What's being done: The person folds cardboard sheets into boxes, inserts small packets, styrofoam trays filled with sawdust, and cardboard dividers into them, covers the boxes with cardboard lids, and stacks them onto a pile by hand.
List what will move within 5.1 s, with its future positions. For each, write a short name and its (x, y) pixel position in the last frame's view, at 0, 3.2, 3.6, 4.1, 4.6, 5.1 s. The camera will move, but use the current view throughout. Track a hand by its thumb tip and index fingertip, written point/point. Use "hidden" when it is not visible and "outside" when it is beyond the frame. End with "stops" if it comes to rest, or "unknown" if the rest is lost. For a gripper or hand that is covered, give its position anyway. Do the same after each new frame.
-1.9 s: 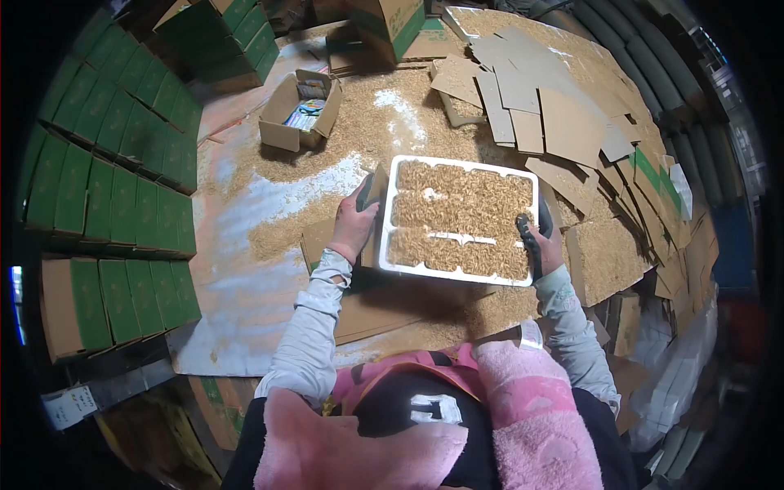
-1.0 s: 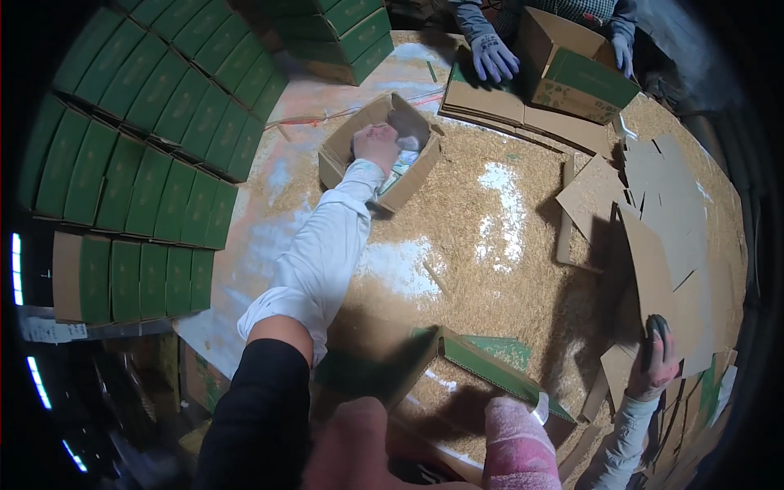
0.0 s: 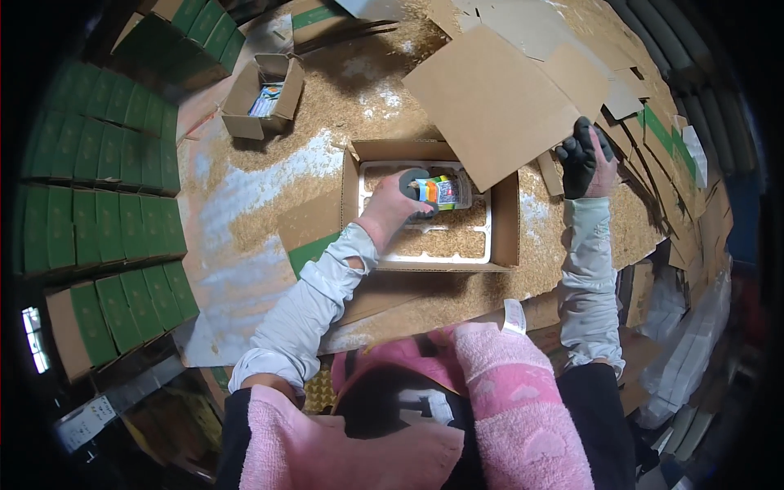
green and brown cardboard box: (429, 208) (429, 208) (429, 208) (381, 216) (45, 275) (70, 307)
small colorful packet: (439, 192) (437, 223) (467, 235) (393, 237) hidden hidden
notched cardboard sheet: (502, 104) (412, 194) (415, 208) (375, 206) (144, 264) (60, 298)
left hand: (427, 202)/(429, 182) (434, 234)/(432, 218) (260, 130)/(284, 119) (326, 233)/(310, 208) (74, 369)/(68, 367) unknown
right hand: (587, 128)/(580, 121) (543, 188)/(533, 172) (537, 212)/(529, 197) (452, 200)/(461, 160) (73, 249)/(72, 250) (79, 284)/(75, 245)

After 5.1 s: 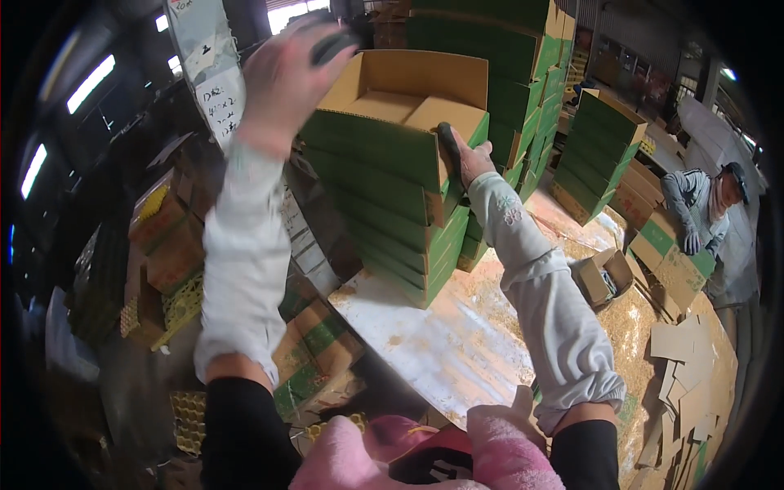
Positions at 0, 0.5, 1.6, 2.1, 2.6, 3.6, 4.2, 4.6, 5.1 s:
green and brown cardboard box: (392, 129) (426, 129) (404, 138) stops
green and brown cardboard box: (614, 431) (614, 431) (618, 429) (676, 421) (690, 412) (660, 435) (605, 425) (617, 426) (614, 445)
white foam tray of sawdust: outside outside outside outside outside outside outside outside (640, 410)
left hand: (360, 63)/(353, 50) (413, 99)/(408, 86) (546, 413)/(535, 390) (611, 399)/(600, 397) (645, 379)/(650, 362) (599, 449)/(616, 424) (605, 383)/(605, 370) (614, 388)/(618, 373) (626, 404)/(632, 392)
right hand: (442, 152)/(468, 139) (524, 312)/(525, 285) (583, 439)/(598, 423) (655, 442)/(663, 426) (654, 469)/(656, 465) (674, 442)/(666, 438) outside unknown

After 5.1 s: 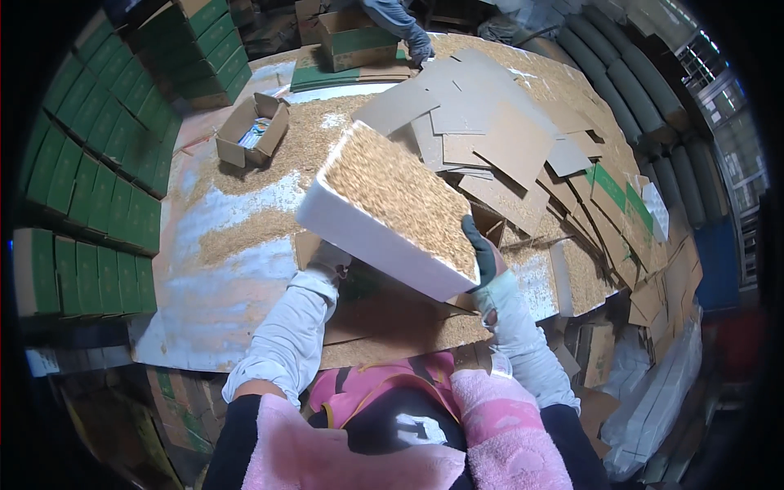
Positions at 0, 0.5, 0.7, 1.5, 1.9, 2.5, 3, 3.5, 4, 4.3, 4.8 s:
green and brown cardboard box: (392, 269) (387, 260) (383, 219) (431, 256) (434, 249) stops
white foam tray of sawdust: (392, 208) (442, 231) (445, 233) (430, 251) (440, 252) (419, 248) (428, 247) (428, 247) hidden hidden hidden
small colorful packet: (402, 194) (402, 194) (402, 194) (402, 194) (411, 188) (435, 257) (435, 257) (435, 257) hidden hidden hidden
brown cardboard sheet: (516, 145) (516, 145) (516, 145) (516, 145) (516, 145) (516, 145) (516, 145) (564, 139) (427, 250) stops
left hand: (361, 218)/(361, 199) (376, 218)/(370, 194) (376, 218)/(368, 195) (381, 242)/(366, 215) (369, 172)/(352, 149) (370, 137)/(360, 110) (382, 112)/(381, 99) (396, 152)/(384, 128) (372, 231)/(362, 214) (377, 225)/(365, 207) (378, 228)/(367, 211)
right hand: (473, 223)/(455, 219) (508, 225)/(500, 219) (512, 225)/(506, 217) (472, 215)/(469, 192) (410, 188)/(405, 182) (481, 264)/(484, 240) (535, 241)/(540, 229) (591, 154)/(603, 137) (454, 281)/(444, 271) (428, 284)/(415, 242) (424, 289)/(413, 233)

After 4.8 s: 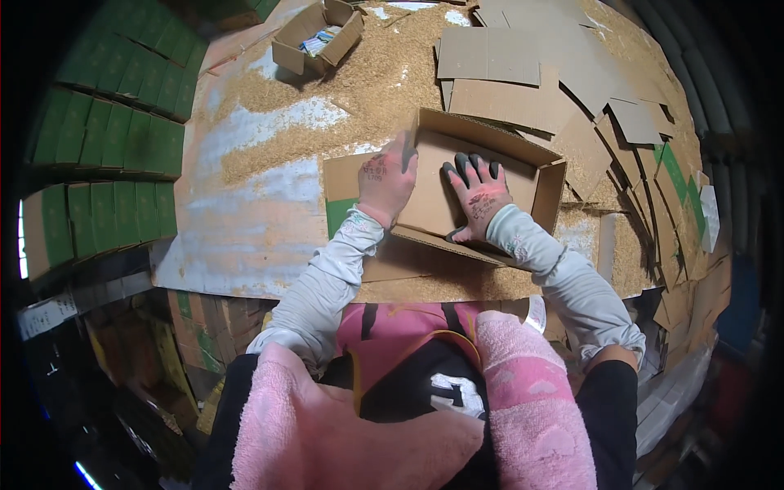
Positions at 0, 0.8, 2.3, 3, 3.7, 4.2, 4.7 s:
green and brown cardboard box: (478, 190) (477, 192) (321, 94) hidden hidden hidden hidden
brown cardboard sheet: (502, 103) (510, 108) (384, 77) hidden hidden hidden hidden
stack of flattened boxes: (392, 245) (392, 245) hidden hidden (349, 207) (218, 163) (264, 177)
green and brown cardboard box: hidden hidden hidden hidden (345, 198) (211, 162) (253, 185)
left hand: (413, 157)/(403, 136) (426, 148)/(423, 114) (157, 202)/(147, 184) (40, 279)/(37, 281) (273, 222)/(285, 203) (138, 265)/(147, 248) (185, 302)/(191, 288)
right hand: (457, 233)/(454, 168) (597, 124)/(596, 101) (364, 122)/(379, 77) (33, 196)/(55, 185) (436, 309)/(442, 225) (234, 160)/(251, 143) (307, 228)/(325, 186)

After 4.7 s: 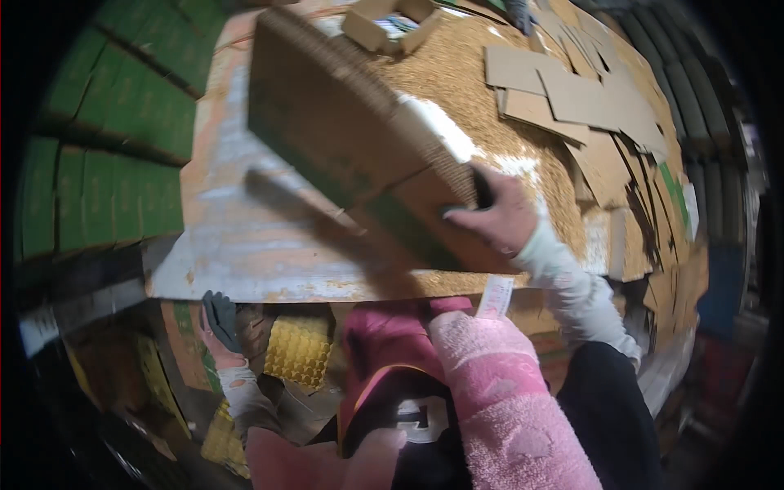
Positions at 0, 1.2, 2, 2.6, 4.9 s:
stack of flattened boxes: (374, 153) (485, 187) (448, 194) stops
green and brown cardboard box: (368, 159) (523, 179) (514, 188) (511, 202) (506, 199)
white foam tray of sawdust: hidden (634, 176) (634, 176) (634, 176) (604, 175)
left hand: (202, 312)/(207, 294) (412, 185)/(412, 169) (532, 199)/(563, 192) (466, 151)/(447, 108) (460, 161)/(448, 132)
right hand: (452, 214)/(461, 172) (555, 252)/(561, 211) (517, 233)/(510, 223) (545, 209)/(559, 180) (641, 213)/(631, 210)

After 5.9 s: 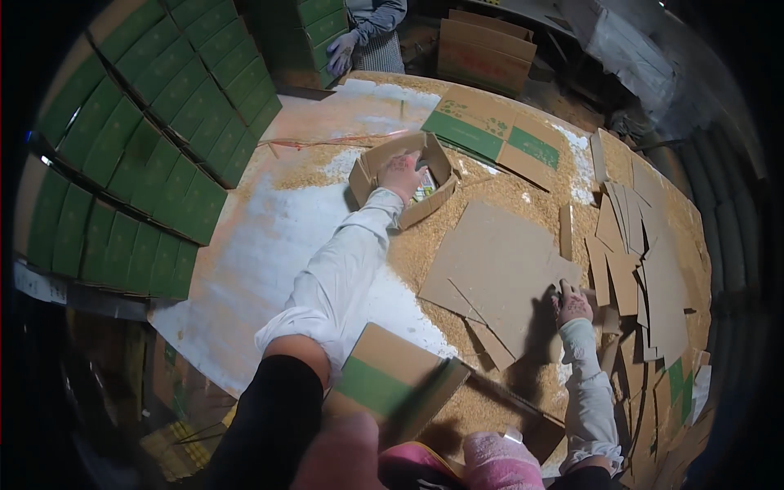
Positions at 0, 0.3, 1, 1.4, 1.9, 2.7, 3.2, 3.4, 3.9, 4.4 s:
green and brown cardboard box: (490, 416) (490, 416) (433, 449) (487, 410) (460, 360) hidden hidden hidden hidden hidden
notched cardboard sheet: (508, 269) (523, 300) (504, 397) (482, 411) (456, 386) hidden hidden hidden hidden hidden
green and brown cardboard box: (386, 377) (386, 377) (386, 377) (386, 377) hidden hidden (408, 403) (432, 401) (464, 436) (465, 464)
left hand: (427, 166)/(419, 156) (410, 179)/(405, 174) (438, 404)/(450, 381) (411, 368)/(417, 349) (372, 371)/(383, 349) (34, 219)/(39, 200) (320, 376)/(319, 360) (355, 401)/(338, 380) (343, 421)/(345, 407) (416, 393)/(409, 364)
right hand: (555, 300)/(565, 285) (558, 326)/(559, 319) (524, 484)/(522, 483) (539, 453)/(549, 437) (515, 408)/(542, 379) unknown

